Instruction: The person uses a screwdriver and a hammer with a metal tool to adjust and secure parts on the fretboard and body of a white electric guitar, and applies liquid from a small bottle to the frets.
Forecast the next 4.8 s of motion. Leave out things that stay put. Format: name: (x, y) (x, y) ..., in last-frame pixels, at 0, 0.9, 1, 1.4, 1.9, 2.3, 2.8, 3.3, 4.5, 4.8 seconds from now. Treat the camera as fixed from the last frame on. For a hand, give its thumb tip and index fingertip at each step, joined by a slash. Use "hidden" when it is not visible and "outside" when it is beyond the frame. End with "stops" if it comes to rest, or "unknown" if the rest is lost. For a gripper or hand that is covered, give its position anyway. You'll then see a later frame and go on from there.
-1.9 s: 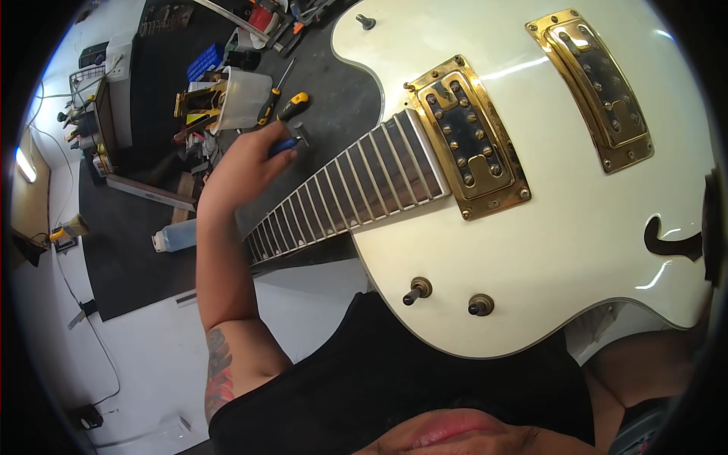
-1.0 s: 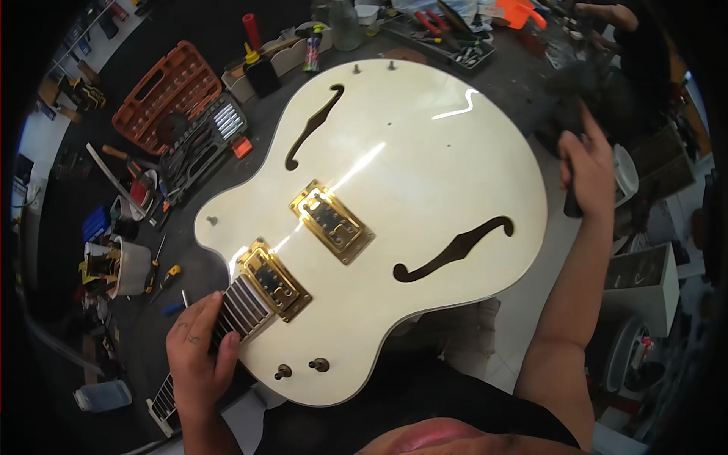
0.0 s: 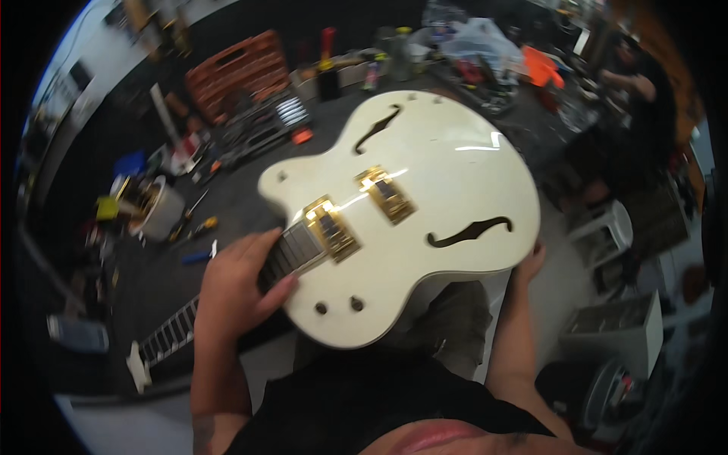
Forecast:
left hand: (285, 284)/(268, 239) (307, 262)/(285, 228) (294, 272)/(272, 233) (236, 321)/(215, 279) (217, 317)/(201, 283) (215, 304)/(198, 270) (214, 300)/(191, 269) (214, 301)/(189, 271) stops
right hand: (517, 237)/(523, 233) (470, 276)/(473, 270) (471, 277)/(474, 270) (470, 277)/(472, 272) (468, 280)/(471, 276) (472, 274)/(473, 271) (604, 153)/(602, 157) (628, 55)/(628, 61) (515, 143)/(520, 146) (541, 130)/(543, 139)

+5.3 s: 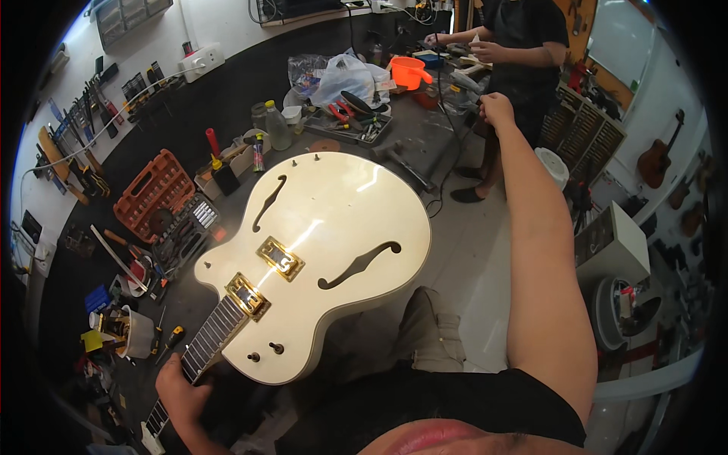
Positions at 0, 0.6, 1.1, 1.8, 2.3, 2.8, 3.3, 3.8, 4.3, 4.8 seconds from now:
small white glue bottle: (475, 43) (482, 62) (469, 58) (390, 102) (172, 326) (143, 328) (148, 333) (156, 326) (162, 322) (203, 282)
colorful torch lighter: (258, 151) (258, 151) (258, 151) (258, 151) (258, 151) (258, 151) (272, 151) (265, 145) (238, 188) hidden
left hand: (208, 380)/(180, 359) (207, 382)/(180, 362) (208, 380)/(186, 366) (210, 382)/(182, 346) (182, 345)/(174, 328) (140, 332)/(143, 327) (145, 333)/(150, 328) (153, 332)/(154, 324) (156, 332)/(153, 315) (190, 280)/(199, 272)
right hand: (481, 96)/(481, 101) (487, 56)/(499, 50) (471, 54)/(480, 52) (387, 87)/(391, 87) (177, 338)/(174, 319) (263, 134)/(270, 137) (272, 132)/(274, 135) (274, 152)/(282, 138) (262, 175)/(268, 163) (289, 312)/(284, 292)

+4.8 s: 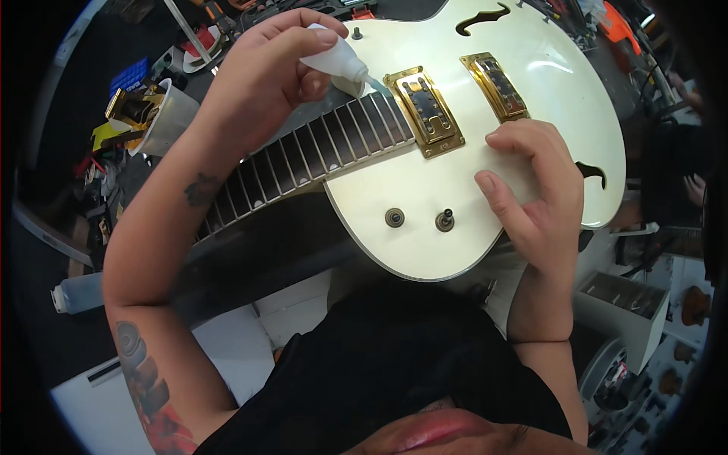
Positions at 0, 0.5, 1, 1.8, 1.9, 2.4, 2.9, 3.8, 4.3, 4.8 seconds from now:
small white glue bottle: (337, 58) (345, 84) (344, 79) (344, 77) (344, 76) (344, 75) (342, 73) (304, 11) (323, 12) (304, 12)
left hand: (325, 40)/(344, 38) (344, 59)/(358, 57) (360, 89)/(352, 56) (361, 92)/(354, 58) (358, 87)/(350, 56) (356, 85)/(349, 57) (355, 82)/(348, 53) (306, 20)/(301, 7) (314, 27)/(308, 12) (306, 19)/(302, 5)
right hand: (487, 178)/(505, 146) (480, 165)/(498, 140) (483, 163)/(499, 139) (487, 166)/(500, 140) (487, 166)/(500, 140) (482, 166)/(499, 140) (482, 166)/(499, 140) outside outside outside

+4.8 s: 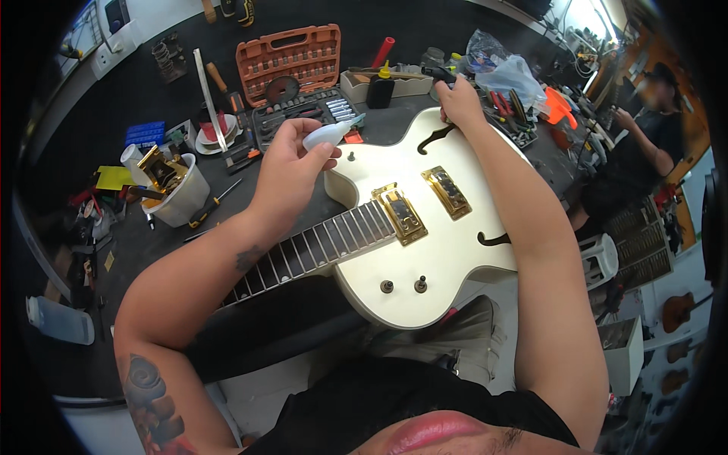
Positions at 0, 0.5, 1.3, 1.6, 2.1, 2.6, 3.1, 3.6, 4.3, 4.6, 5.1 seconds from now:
small white glue bottle: (329, 135) (313, 130) (319, 128) stops
colorful torch lighter: (444, 86) (419, 88) (377, 107) (380, 104) (384, 92) (381, 101) (390, 105) (385, 109) stops
left hand: (332, 142)/(326, 127) (318, 133)/(317, 128) (322, 131)/(327, 129) stops
right hand: (439, 85)/(445, 90) (429, 62)/(412, 76) (385, 76)/(371, 97) (382, 72)/(367, 91) (374, 84)/(374, 89) (381, 77)/(369, 95) (399, 70)/(384, 101) (392, 73)/(372, 101) (388, 74)/(369, 100) stops

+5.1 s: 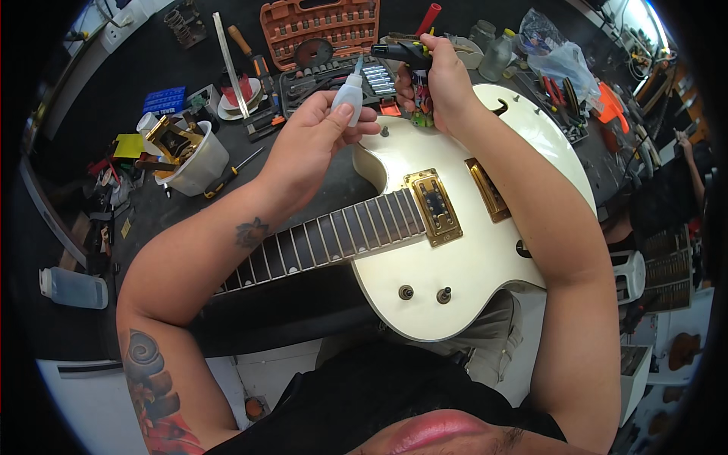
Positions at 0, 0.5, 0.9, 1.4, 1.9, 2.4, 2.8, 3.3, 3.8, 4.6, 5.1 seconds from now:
small white glue bottle: (348, 98) (348, 98) (348, 98) (348, 98) (339, 95) (337, 96) (336, 96) (325, 91) (341, 98) stops
right hand: (425, 40)/(402, 67) (427, 41)/(406, 75) (429, 41)/(408, 72) (428, 38)/(405, 69) (440, 26)/(413, 52) (440, 30)/(416, 56) (433, 32)/(413, 58) (431, 32)/(412, 60) (427, 39)/(409, 67) (417, 37)/(400, 69) (415, 37)/(398, 69)

